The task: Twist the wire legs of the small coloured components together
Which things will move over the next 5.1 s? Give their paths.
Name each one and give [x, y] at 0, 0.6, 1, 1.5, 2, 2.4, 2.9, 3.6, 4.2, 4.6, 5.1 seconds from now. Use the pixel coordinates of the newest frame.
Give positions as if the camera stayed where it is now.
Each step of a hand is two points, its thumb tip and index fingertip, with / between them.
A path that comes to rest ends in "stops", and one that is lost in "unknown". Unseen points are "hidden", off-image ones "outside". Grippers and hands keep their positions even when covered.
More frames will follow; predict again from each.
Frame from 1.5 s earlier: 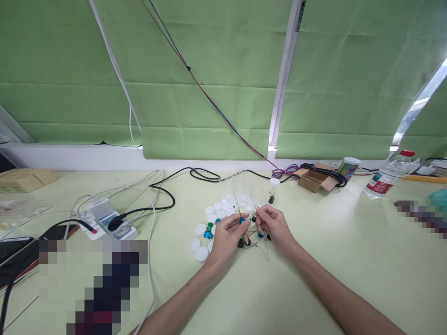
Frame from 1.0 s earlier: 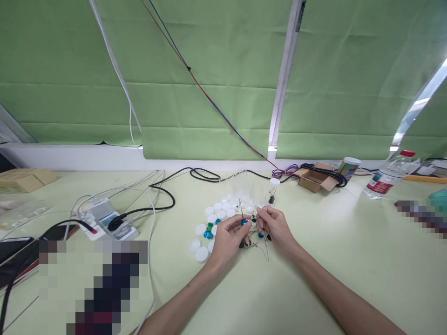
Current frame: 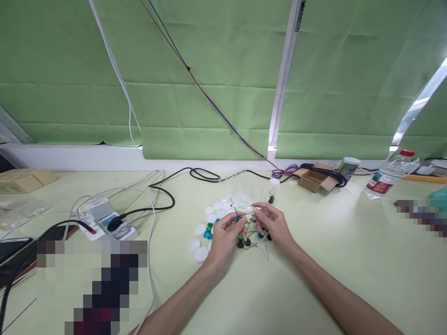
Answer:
left hand: [248, 218]/[248, 217] [248, 219]/[248, 215] [250, 219]/[249, 216] [249, 219]/[249, 216] [249, 219]/[249, 215] [251, 220]/[250, 216] [252, 222]/[253, 220] [246, 218]/[246, 215] [248, 218]/[249, 216] [250, 219]/[251, 220] [251, 219]/[253, 225]
right hand: [256, 210]/[252, 207] [255, 210]/[252, 211] [254, 210]/[254, 213] [254, 211]/[256, 217] [254, 211]/[258, 220] [255, 211]/[262, 222] [255, 212]/[265, 223] [254, 212]/[250, 211] [255, 212]/[256, 219] [257, 211]/[261, 223] [259, 212]/[262, 225]

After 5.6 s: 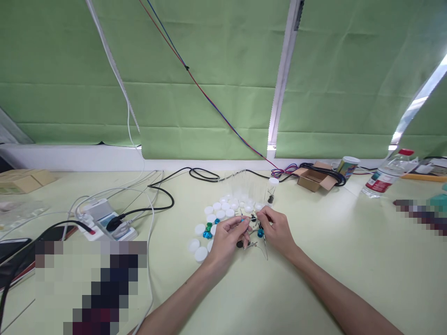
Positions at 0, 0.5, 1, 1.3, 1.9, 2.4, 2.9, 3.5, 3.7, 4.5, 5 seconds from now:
blue component with wire leg: [242, 220] [242, 220] [241, 219] [240, 219] [235, 218] [237, 219] [239, 220] [236, 218] [231, 214] stops
left hand: [250, 219]/[253, 225] [249, 220]/[252, 224] [249, 218]/[250, 223] [249, 218]/[250, 222] [244, 216]/[242, 215] [244, 219]/[239, 219] [247, 220]/[245, 217] [244, 217]/[241, 212] [237, 211]/[233, 209] [231, 209]/[223, 204] [230, 210]/[232, 210]
right hand: [258, 212]/[262, 225] [258, 212]/[261, 225] [257, 213]/[254, 219] [257, 213]/[253, 217] [259, 209]/[257, 213] [251, 218]/[250, 224] [251, 221]/[248, 226] [250, 222]/[246, 226] [250, 223]/[245, 224] [250, 224]/[244, 223] [250, 223]/[244, 220]

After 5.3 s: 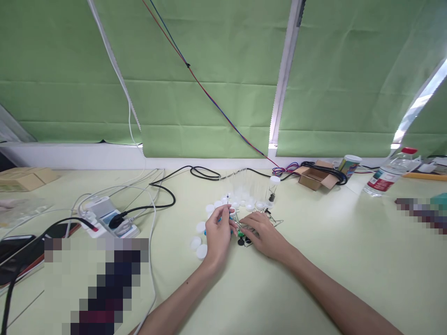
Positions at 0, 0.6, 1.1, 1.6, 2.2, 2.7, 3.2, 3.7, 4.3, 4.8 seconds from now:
small black round component: [240, 242] [240, 242] [240, 242] [240, 242] [237, 242] [237, 241] [237, 241] [238, 238] [241, 219] [242, 218]
right hand: [244, 230]/[239, 226] [244, 231]/[240, 230] [253, 227]/[245, 227] [243, 240]/[240, 236] [245, 243]/[238, 243] [242, 244]/[236, 241] [239, 245]/[239, 243] [241, 241]/[236, 239] [246, 223]/[243, 220] [247, 224]/[244, 220]

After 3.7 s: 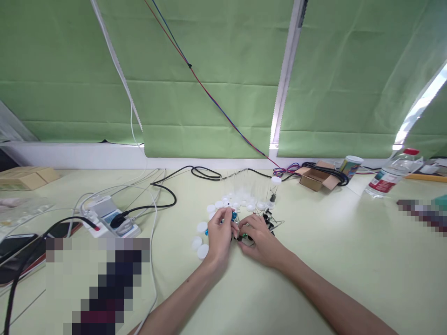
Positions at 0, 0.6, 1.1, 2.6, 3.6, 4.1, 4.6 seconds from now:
blue component with wire leg: [234, 216] [235, 216] [238, 217] [240, 217] stops
small black round component: [240, 238] [243, 219] [243, 219] [244, 218] [246, 217] [249, 218] [249, 220]
left hand: [234, 208]/[235, 213] [233, 208]/[236, 213] [238, 210]/[239, 214] [240, 211]/[240, 214] [242, 213]/[242, 217] [250, 220]/[245, 215] [250, 222]/[246, 216]
right hand: [242, 241]/[237, 239] [248, 223]/[244, 220] [248, 224]/[245, 220] [250, 222]/[246, 218] [251, 219]/[248, 216] [254, 216]/[249, 217] [253, 215]/[252, 220]

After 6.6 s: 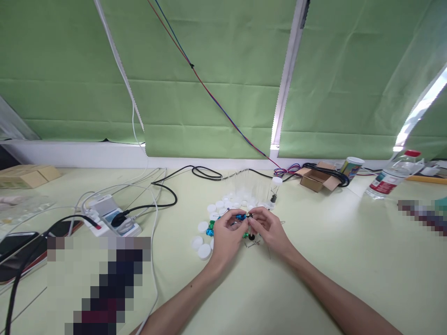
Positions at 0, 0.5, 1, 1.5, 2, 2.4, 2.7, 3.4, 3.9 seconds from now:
right hand: [251, 219]/[250, 216] [252, 218]/[250, 221] [253, 216]/[254, 229] [255, 214]/[255, 232] [252, 219]/[249, 220] [252, 217]/[252, 227] [254, 215]/[254, 231] [251, 217]/[249, 220] [253, 216]/[253, 230]

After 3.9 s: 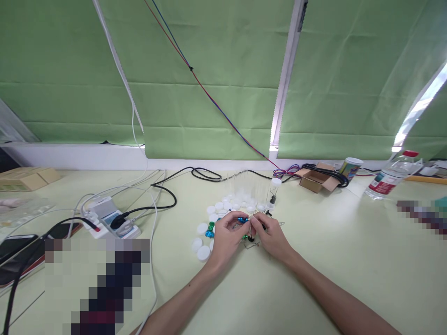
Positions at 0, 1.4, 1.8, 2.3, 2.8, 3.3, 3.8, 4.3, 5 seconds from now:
right hand: [252, 218]/[253, 232] [252, 217]/[253, 234] [249, 220]/[247, 223] [251, 218]/[250, 230] [250, 218]/[248, 224] [250, 219]/[248, 227] [252, 217]/[254, 235] [250, 220]/[248, 224] [251, 218]/[250, 229]

